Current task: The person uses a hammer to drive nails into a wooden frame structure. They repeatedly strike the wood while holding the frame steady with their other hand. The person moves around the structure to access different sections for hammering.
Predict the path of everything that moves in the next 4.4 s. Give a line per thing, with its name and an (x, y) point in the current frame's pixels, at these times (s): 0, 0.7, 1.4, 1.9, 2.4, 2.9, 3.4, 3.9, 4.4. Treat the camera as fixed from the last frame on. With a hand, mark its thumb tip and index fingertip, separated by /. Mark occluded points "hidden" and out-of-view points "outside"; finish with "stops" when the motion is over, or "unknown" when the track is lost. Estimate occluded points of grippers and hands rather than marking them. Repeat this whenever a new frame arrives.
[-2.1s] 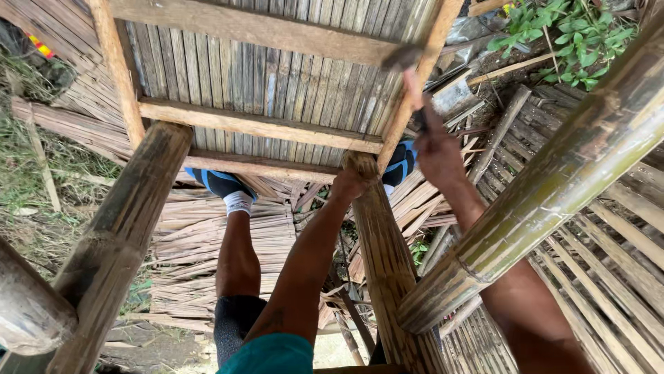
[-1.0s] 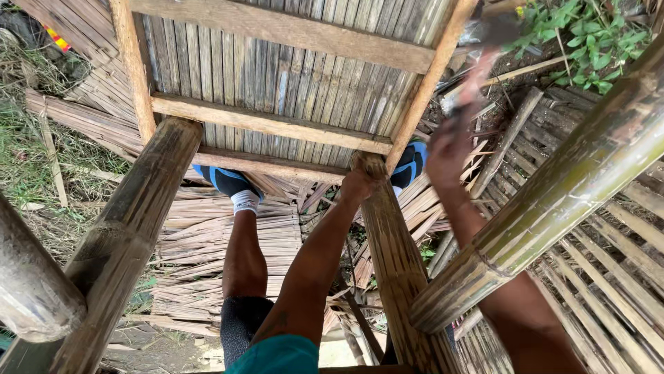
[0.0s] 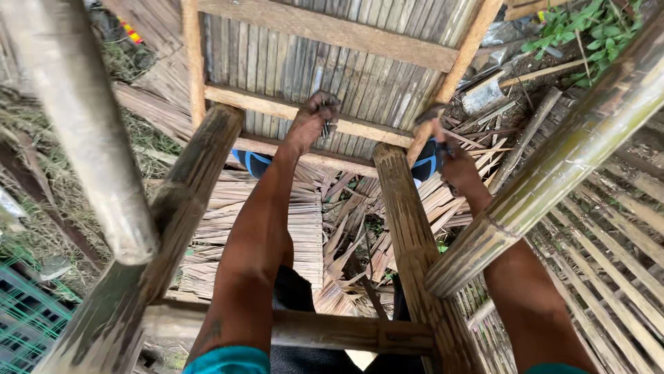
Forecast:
claw hammer with orange and black handle: (440, 137) (503, 83) (278, 66) (254, 58) (272, 46) (309, 118) (303, 144) (273, 143) (275, 148)
bunch of metal nails: (327, 119) (256, 101) (231, 86) (242, 84) (248, 89) (245, 89) (211, 165) (201, 168) hidden
left hand: (335, 108)/(337, 101) (258, 95)/(261, 83) (236, 85)/(234, 77) (232, 98)/(229, 91) (244, 91)/(243, 86) (249, 92)/(245, 83) (193, 172)/(207, 165) (201, 182)/(206, 181) (93, 160)/(112, 154)
right hand: (438, 158)/(441, 143) (481, 74)/(532, 21) (297, 108)/(294, 73) (276, 76)/(268, 71) (294, 93)/(282, 54) (310, 134)/(306, 141) (300, 147)/(296, 151) (276, 153)/(274, 153) (274, 157)/(273, 153)

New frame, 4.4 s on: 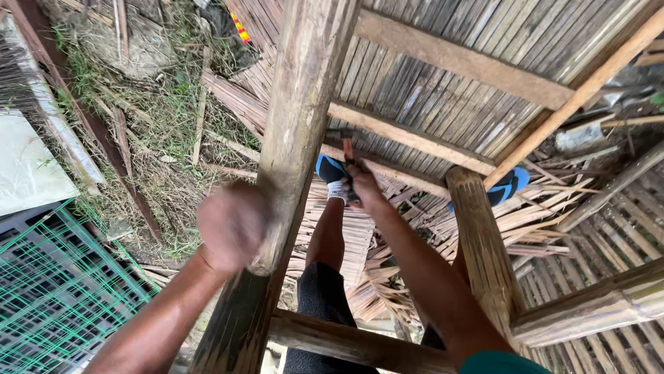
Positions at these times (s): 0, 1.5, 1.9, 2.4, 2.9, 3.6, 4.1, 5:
claw hammer with orange and black handle: (349, 155) (360, 126) (355, 118) (365, 109) (358, 115) (618, 308) (616, 347) outside
bamboo and wood bench frame: (451, 60) (451, 60) (451, 60) (451, 60) (451, 60) (451, 60) (536, 61) (593, 26)
bunch of metal nails: hidden hidden hidden hidden hidden (159, 342) (253, 337) (242, 291)
left hand: (253, 184)/(262, 176) (286, 180)/(283, 161) (292, 181)/(284, 163) (292, 178)/(279, 161) (294, 179)/(293, 159) (171, 349)/(177, 309) (258, 336)/(256, 322) (244, 293)/(234, 278)
right hand: (348, 164)/(346, 158) (360, 125)/(365, 102) (363, 106)/(366, 71) (361, 118)/(364, 95) (356, 107)/(360, 91) (576, 353)/(574, 336) (569, 373)/outside outside

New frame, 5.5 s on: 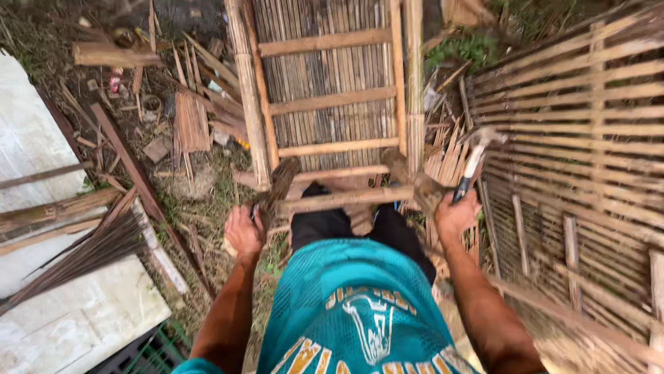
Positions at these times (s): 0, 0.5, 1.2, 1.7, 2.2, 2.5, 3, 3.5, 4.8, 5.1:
claw hammer with orange and black handle: (471, 165) (484, 158) (479, 166) (460, 172) (431, 213) (386, 265) (330, 268) (344, 218) (343, 213) (341, 195)
bamboo and wood bench frame: (327, 57) (328, 71) (324, 60) stops
bunch of metal nails: (253, 211) (261, 202) (243, 261) (214, 250) (195, 268) (274, 254) (318, 231) (364, 199) (365, 176) (366, 183)
left hand: (254, 209)/(248, 203) (264, 204)/(257, 201) (226, 240)/(252, 239) (214, 230)/(211, 222) (203, 245)/(208, 248) (281, 240)/(290, 235) (326, 223)/(328, 221) (364, 205)/(370, 205) (360, 175)/(365, 178) (362, 181)/(366, 184)
right hand: (448, 196)/(454, 194) (464, 188)/(470, 186) (470, 183)/(468, 188) (448, 198)/(451, 196) (409, 235)/(418, 229) (363, 285)/(370, 282) (311, 278)/(312, 278) (342, 216)/(333, 215) (335, 209)/(331, 204) (331, 196)/(324, 194)

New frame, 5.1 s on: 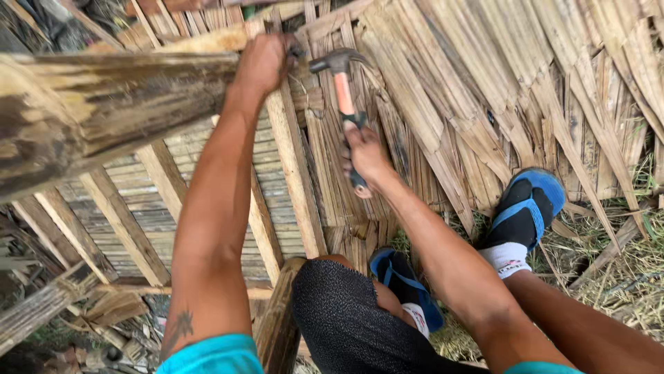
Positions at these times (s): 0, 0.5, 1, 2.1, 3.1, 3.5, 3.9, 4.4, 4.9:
claw hammer with orange and black handle: (345, 102) (364, 91) (392, 75) (520, 61) (320, 103) (376, 113) (398, 108) (347, 110) (349, 107)
bunch of metal nails: (295, 50) (266, 124) (271, 121) (272, 130) (259, 129) hidden hidden hidden (279, 132)
left hand: (293, 62)/(298, 48) (266, 116)/(266, 112) (266, 113)/(271, 115) (273, 125)/(271, 120) (260, 121)/(261, 111) (302, 73)/(306, 57) (293, 75)/(306, 64) (287, 72)/(304, 66) (284, 124)/(276, 122)
right hand: (349, 128)/(350, 143) (367, 112)/(361, 124) (390, 104)/(384, 111) (465, 88)/(437, 100) (326, 121)/(320, 132) (373, 131)/(368, 147) (381, 135)/(368, 146) (353, 136)/(348, 147) (346, 137)/(343, 145)

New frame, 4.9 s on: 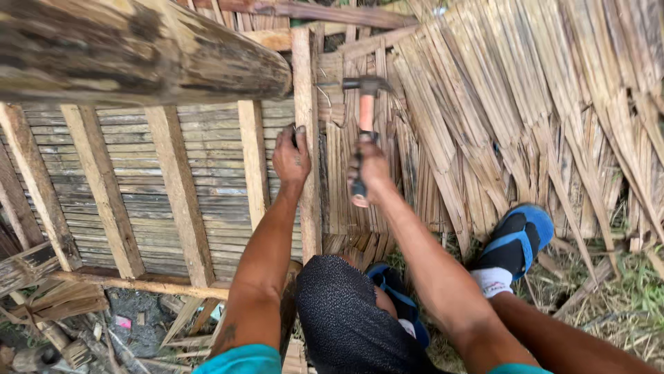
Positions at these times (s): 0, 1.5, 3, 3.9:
claw hammer with orange and black handle: (366, 121) (476, 101) (403, 124) outside
bunch of metal nails: (294, 135) (296, 132) (342, 165) (479, 126)
left hand: (301, 127)/(291, 126) (302, 128)/(298, 125) (343, 138)/(347, 121) (438, 64)/(476, 57)
right hand: (358, 147)/(355, 154) (448, 123)/(428, 127) (391, 159)/(396, 172) (555, 38)/(575, 47)

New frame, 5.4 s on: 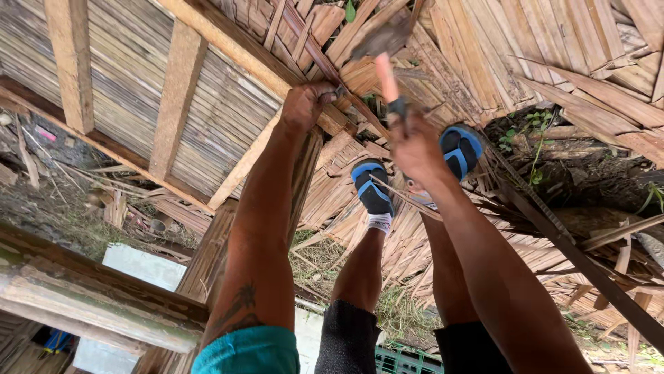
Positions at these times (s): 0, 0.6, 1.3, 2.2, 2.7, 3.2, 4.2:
claw hammer with orange and black handle: (389, 83) (483, 69) (401, 108) (367, 123) (386, 119) (379, 112) (423, 114)
bunch of metal nails: (334, 93) (336, 94) hidden hidden hidden (294, 99) (331, 105)
left hand: (329, 93)/(338, 89) (330, 101)/(334, 95) (296, 84)/(288, 96) (297, 84)/(284, 93) (296, 86)/(280, 95) (296, 85)/(296, 71) (323, 104)/(334, 92)
right hand: (396, 119)/(397, 117) (439, 113)/(435, 112) (401, 135)/(402, 129) (369, 149)/(365, 152) (382, 144)/(380, 145) (375, 141)/(372, 148) (418, 142)/(413, 152)

